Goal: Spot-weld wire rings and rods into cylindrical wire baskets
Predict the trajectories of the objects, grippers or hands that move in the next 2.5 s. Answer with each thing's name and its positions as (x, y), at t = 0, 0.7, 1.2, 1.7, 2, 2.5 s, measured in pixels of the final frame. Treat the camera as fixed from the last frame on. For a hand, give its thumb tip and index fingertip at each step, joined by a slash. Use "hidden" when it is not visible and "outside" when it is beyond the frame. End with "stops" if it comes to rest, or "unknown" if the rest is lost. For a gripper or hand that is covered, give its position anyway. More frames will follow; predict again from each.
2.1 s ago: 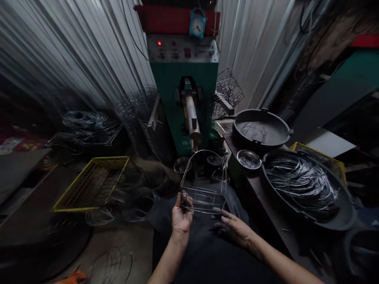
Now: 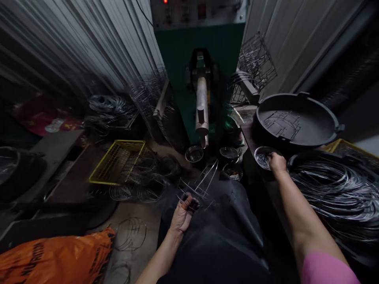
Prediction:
wire basket with arched handle: (198, 189) (192, 190) (196, 193) (197, 183) (195, 177) (193, 168)
left hand: (192, 198)/(189, 195) (184, 199)/(183, 195) (188, 198)/(187, 194) (190, 187)/(189, 187) (189, 180)/(188, 179) (189, 169)/(188, 169)

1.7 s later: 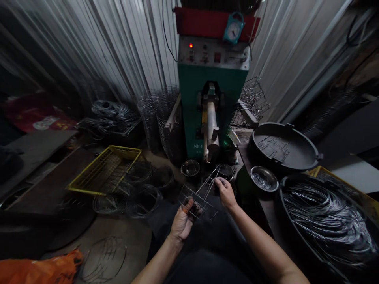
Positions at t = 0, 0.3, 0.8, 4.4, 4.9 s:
wire basket with arched handle: (200, 196) (198, 190) (197, 180) hidden hidden
round wire ring frame: hidden hidden hidden (137, 196) (196, 205)
left hand: (193, 200)/(191, 200) (193, 193)/(191, 192) (194, 182)/(192, 181) (129, 196)/(134, 191) (169, 201)/(173, 196)
right hand: (215, 179)/(214, 185) (214, 172)/(214, 177) (214, 163)/(214, 168) unknown

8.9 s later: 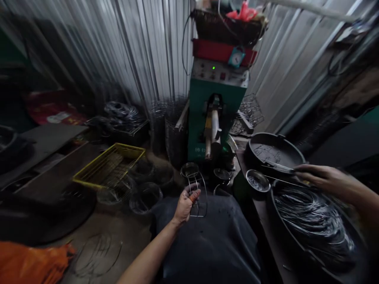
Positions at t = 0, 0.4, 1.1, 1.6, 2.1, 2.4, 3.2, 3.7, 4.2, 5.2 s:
round wire ring frame: (197, 195) (196, 182) (200, 176) (202, 173) (202, 169) stops
pair of curved wire rods: (283, 171) (229, 180) (218, 173) (218, 166) (217, 163) (217, 162) (218, 162) (218, 161) (218, 161) (217, 166)
left hand: (199, 190)/(198, 185) (201, 176)/(198, 172) (204, 171)/(202, 168) (207, 168)/(205, 166) (206, 165)/(204, 163) (206, 164)/(205, 162) stops
right hand: (293, 171)/(291, 169) (238, 175)/(237, 176) (227, 172)/(225, 173) (225, 167)/(223, 167) (224, 163)/(222, 164) (224, 162)/(222, 163) (223, 161)/(221, 162) (223, 160)/(221, 162) (223, 161)/(222, 162) (228, 168)/(225, 168)

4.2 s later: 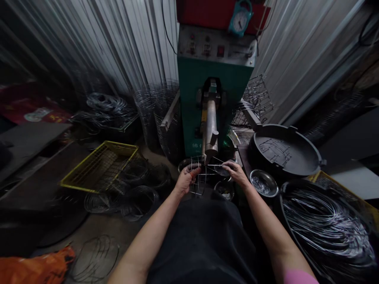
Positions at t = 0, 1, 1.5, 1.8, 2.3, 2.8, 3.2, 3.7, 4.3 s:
pair of curved wire rods: (216, 166) (216, 169) (221, 172) (225, 177) (214, 173) (213, 171) (213, 170) (213, 169) (219, 169)
right hand: (223, 166)/(221, 166) (229, 171)/(226, 170) (238, 179)/(236, 172) (244, 187)/(239, 183) (219, 172)/(217, 171) (217, 168)/(216, 168) (218, 165)/(216, 166) (217, 164)/(216, 164) (237, 168)/(239, 160)

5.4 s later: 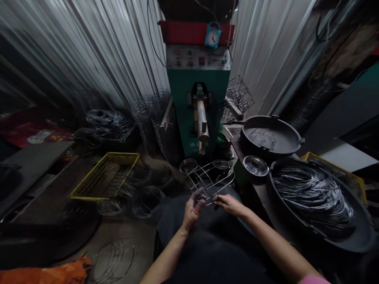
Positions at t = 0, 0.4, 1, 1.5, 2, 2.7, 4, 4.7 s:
round wire ring frame: (201, 185) (197, 178) (194, 174) (198, 166) stops
pair of curved wire rods: (221, 176) (217, 173) (209, 169) (210, 161) (208, 158) stops
left hand: (203, 201)/(202, 191) (205, 185)/(201, 181) (200, 175)/(197, 173) (202, 164)/(200, 163) (200, 161)/(198, 160) (200, 156)/(198, 156) stops
right hand: (214, 203)/(213, 205) (208, 197)/(207, 196) (211, 167)/(211, 167) (211, 158)/(212, 159) (208, 154)/(210, 155) (208, 151)/(210, 152) (208, 151)/(210, 153) (211, 158)/(211, 153)

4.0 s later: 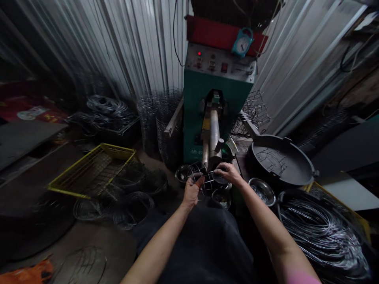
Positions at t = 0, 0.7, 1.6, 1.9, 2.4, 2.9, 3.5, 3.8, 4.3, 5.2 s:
round wire ring frame: (200, 182) (201, 184) (202, 181) (201, 181) (201, 181) (195, 207) (191, 227) (193, 230) (191, 207) (195, 203)
pair of curved wire rods: (214, 175) (215, 178) (214, 176) (213, 177) (213, 177) (218, 193) (205, 190) (205, 190) (211, 192) (214, 178)
left hand: (205, 177)/(202, 175) (204, 176)/(202, 173) (202, 171)/(200, 171) (202, 168)/(200, 168) (203, 167)/(201, 169) (183, 197)/(186, 195) (174, 205)/(181, 208) (174, 207)/(181, 210) (193, 198)/(190, 192) (184, 197)/(183, 199)
right hand: (214, 170)/(216, 172) (216, 178)/(217, 172) (214, 174)/(217, 174) (213, 170)/(216, 172) (213, 169)/(215, 171) (233, 198)/(232, 186) (219, 199)/(220, 195) (217, 199)/(218, 193) (217, 189)/(216, 187) (227, 185)/(227, 178)

